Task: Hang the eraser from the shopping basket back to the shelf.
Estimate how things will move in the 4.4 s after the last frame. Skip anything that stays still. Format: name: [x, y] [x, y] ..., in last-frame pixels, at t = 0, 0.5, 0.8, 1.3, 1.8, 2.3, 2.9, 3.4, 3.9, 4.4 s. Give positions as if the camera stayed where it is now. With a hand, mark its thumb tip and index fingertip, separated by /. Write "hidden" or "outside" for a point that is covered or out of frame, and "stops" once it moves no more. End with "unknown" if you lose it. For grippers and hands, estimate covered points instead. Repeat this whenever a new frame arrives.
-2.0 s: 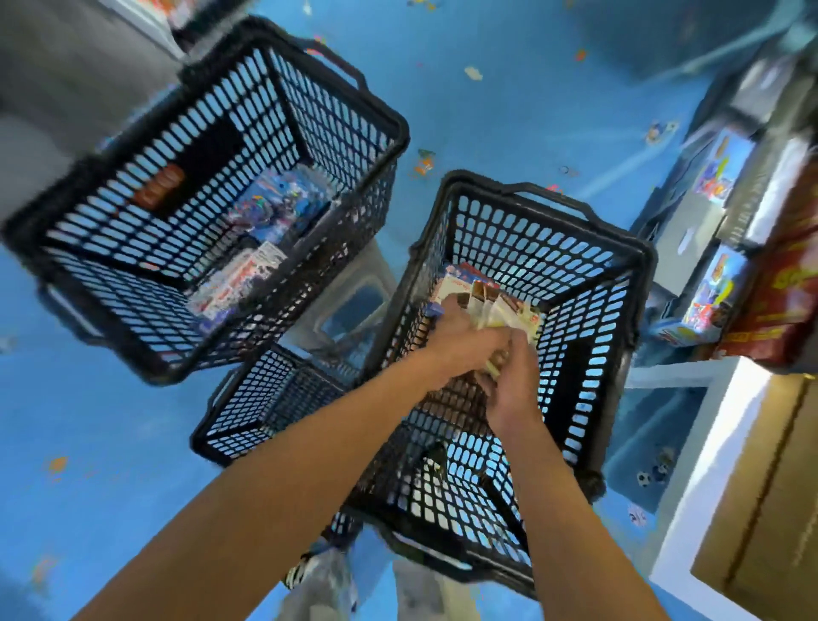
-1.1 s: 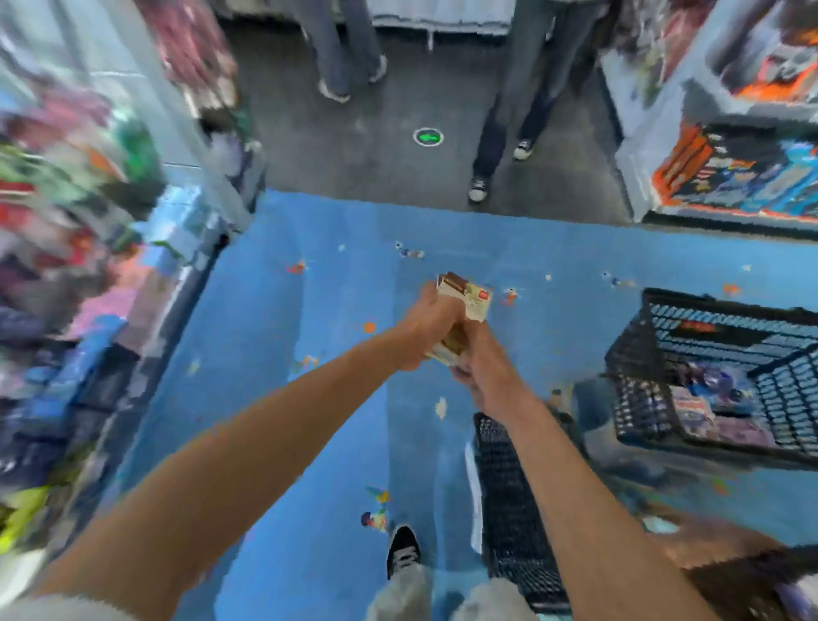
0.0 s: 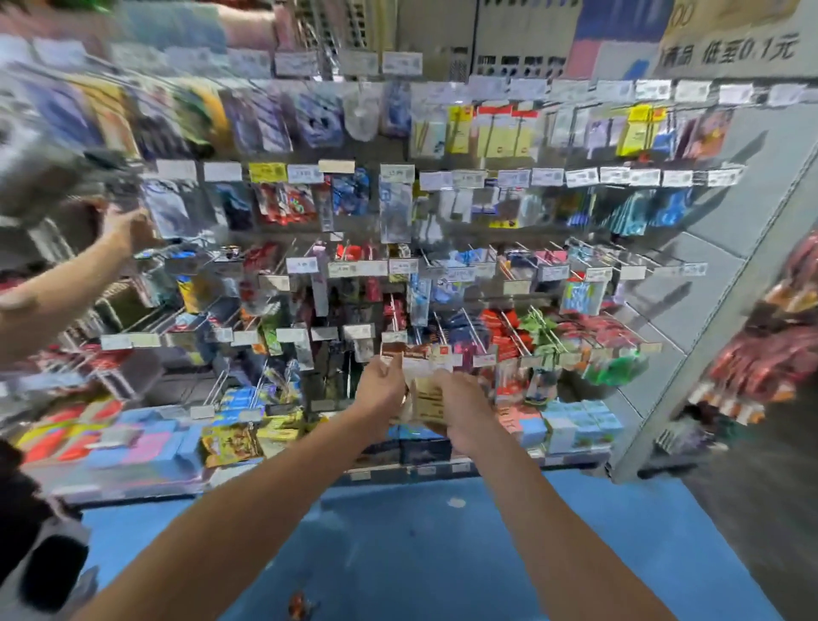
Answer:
yellow eraser pack: [428, 391] [393, 328] [421, 294] [431, 283] [414, 304] [412, 298] [404, 287] [403, 286] [400, 278] [399, 275]
yellow eraser pack: hidden hidden [382, 313] [400, 308] [391, 317] [389, 314] [384, 312] stops
left hand: [393, 352]/[394, 371] [369, 299]/[363, 317] [381, 286]/[376, 287] [401, 287]/[397, 283] [389, 300]/[385, 293] [384, 301]/[381, 297] [381, 301]/[371, 288] [380, 301]/[373, 296] [374, 295]/[367, 293] [376, 297]/[370, 303]
right hand: [429, 380]/[430, 391] [399, 316]/[395, 321] [428, 286]/[422, 289] [431, 280]/[427, 281] [411, 303]/[421, 294] [411, 299]/[410, 299] [404, 288]/[402, 290] [403, 289]/[401, 291] [404, 288]/[400, 287] [403, 289]/[402, 294]

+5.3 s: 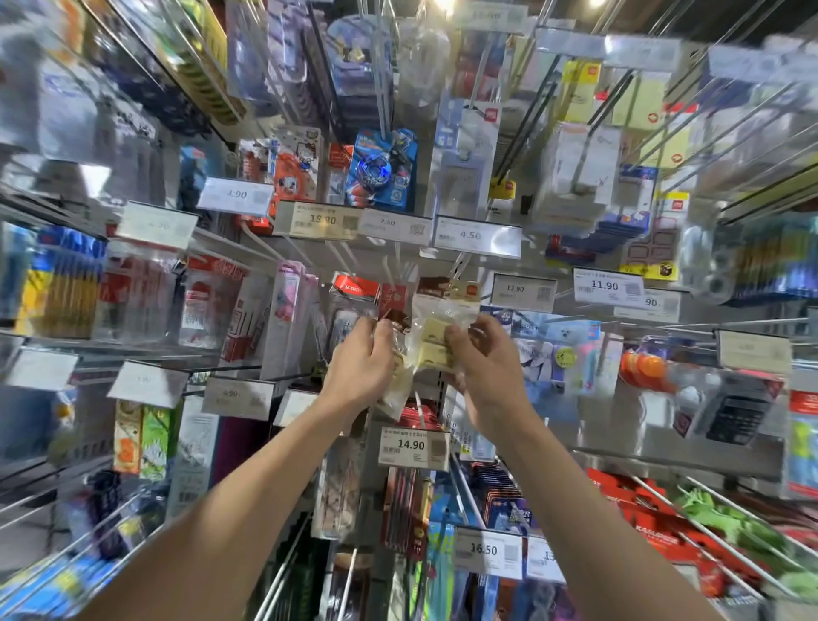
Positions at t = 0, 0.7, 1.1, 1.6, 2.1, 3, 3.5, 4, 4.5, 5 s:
yellow eraser pack: [438, 337] [455, 298] [457, 311] [460, 297] [456, 300] [446, 319] [448, 312] hidden hidden hidden
yellow eraser pack: [396, 378] [405, 367] [403, 370] [406, 365] [407, 366] [409, 373] [410, 359] [451, 309] [451, 313] [454, 295]
left hand: [383, 316]/[386, 342] [387, 321]/[389, 345] [389, 322]/[385, 350] [391, 324]/[389, 348] [393, 324]/[385, 352] [395, 331]/[391, 350] [384, 323]/[379, 348] [374, 321]/[381, 343] stops
right hand: [449, 328]/[450, 324] [469, 286]/[466, 286] [466, 304]/[462, 308] [473, 281]/[474, 284] [466, 300]/[465, 322] [449, 346]/[448, 369] [410, 358]/[413, 369] [487, 278]/[490, 300] [472, 301]/[478, 304] [488, 264]/[483, 283]

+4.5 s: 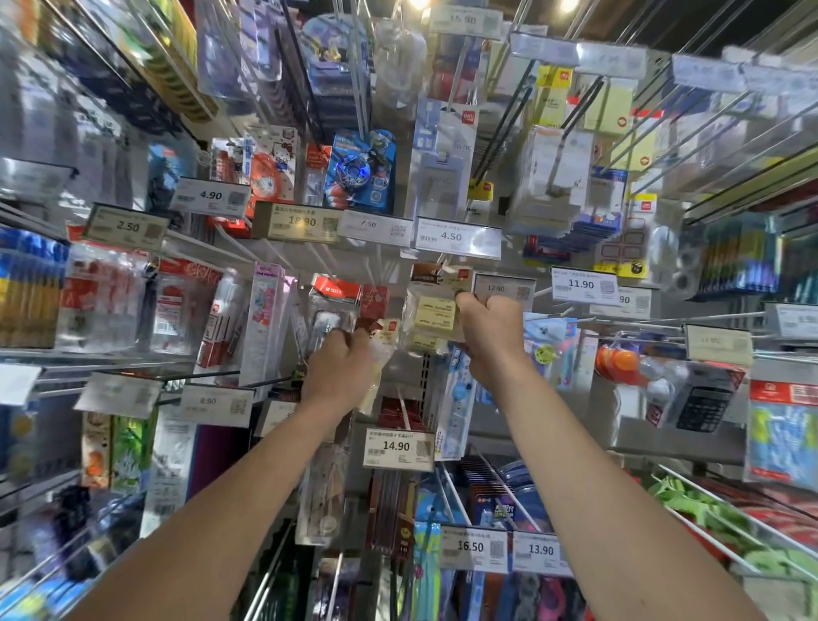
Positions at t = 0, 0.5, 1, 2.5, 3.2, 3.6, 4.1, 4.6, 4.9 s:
yellow eraser pack: [433, 314] [436, 296] [438, 297] [445, 295] hidden hidden hidden hidden hidden
yellow eraser pack: [377, 359] [374, 362] [376, 363] [410, 359] [458, 312] [454, 298] [445, 306] [437, 314] [438, 316]
left hand: [358, 324]/[362, 346] [357, 326]/[361, 346] [360, 328]/[361, 347] [389, 323]/[391, 335] [425, 245]/[424, 224] [432, 223]/[432, 218] [431, 217]/[429, 220] [429, 230]/[429, 222] [430, 241]/[429, 226]
right hand: [454, 301]/[459, 304] [469, 264]/[464, 283] [461, 298]/[477, 309] [408, 359]/[413, 359] [466, 304]/[460, 309] [463, 287]/[455, 296] [444, 309]/[445, 315] [438, 335]/[437, 343] [438, 335]/[443, 350]

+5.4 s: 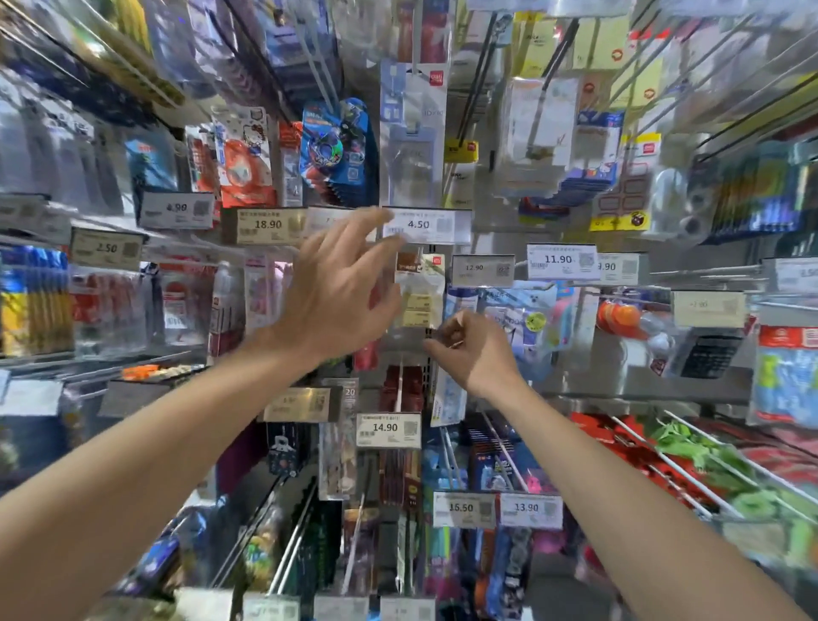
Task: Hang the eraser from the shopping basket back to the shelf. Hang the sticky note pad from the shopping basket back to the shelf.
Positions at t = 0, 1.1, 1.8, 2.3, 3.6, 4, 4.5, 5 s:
right hand: [424, 340]/[441, 341] [386, 173]/[338, 209] unknown

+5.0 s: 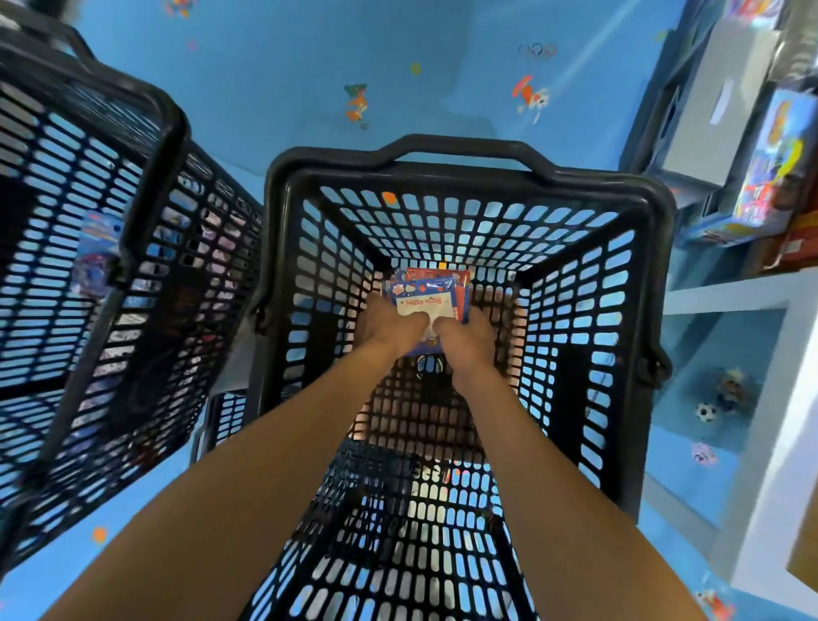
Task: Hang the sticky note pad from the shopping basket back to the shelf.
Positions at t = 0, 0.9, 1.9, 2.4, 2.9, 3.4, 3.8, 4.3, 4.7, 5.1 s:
blue Hello Kitty sticky note pad: [424, 307] [386, 355] outside hidden hidden hidden hidden hidden hidden hidden
left hand: [429, 318]/[398, 308] [405, 361]/[400, 332] outside unknown
right hand: [437, 328]/[439, 309] [412, 334]/[412, 337] outside unknown

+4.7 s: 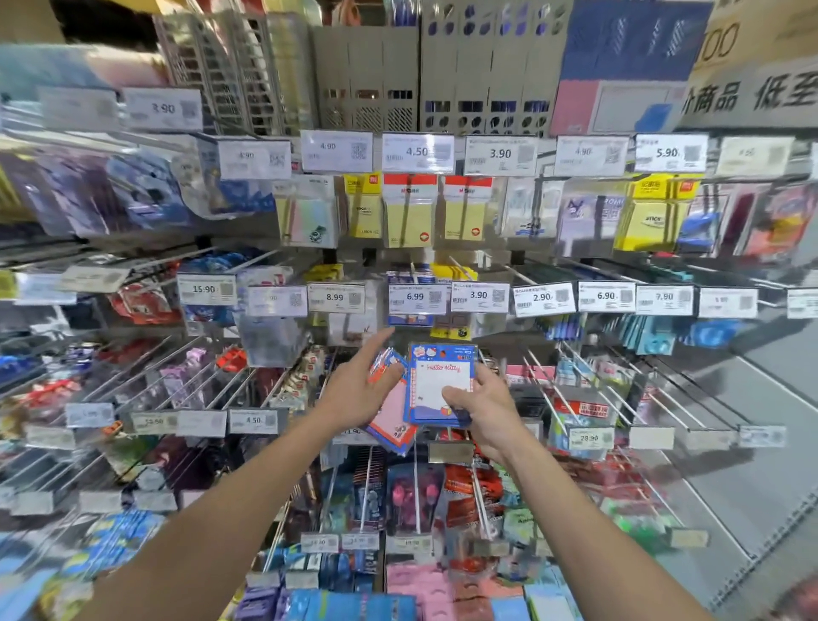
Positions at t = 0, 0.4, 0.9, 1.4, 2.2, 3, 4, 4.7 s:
blue Hello Kitty sticky note pad: [441, 383] [421, 392] [412, 398] [412, 402] [413, 395] [442, 364] [422, 336] [414, 326]
red and pink sticky note pad: [394, 410] [392, 435] [386, 439] [391, 446] [386, 442] [370, 393] [362, 391] [354, 392]
6.99 price tag: [418, 300] [418, 300] [418, 300] [418, 300] [418, 300] [417, 283] [419, 272] [420, 273]
left hand: [401, 365]/[396, 332] [390, 376]/[408, 376] [399, 377]/[411, 373] [396, 378]/[409, 379] [402, 371]/[411, 372] [401, 363]/[397, 283] [397, 365]/[399, 274] [393, 371]/[399, 276]
right hand: [443, 398]/[446, 372] [425, 402]/[429, 376] [426, 369]/[416, 380] [426, 374]/[420, 380] [420, 387]/[416, 376] [453, 373]/[450, 347] [434, 341]/[432, 335] [422, 325]/[426, 332]

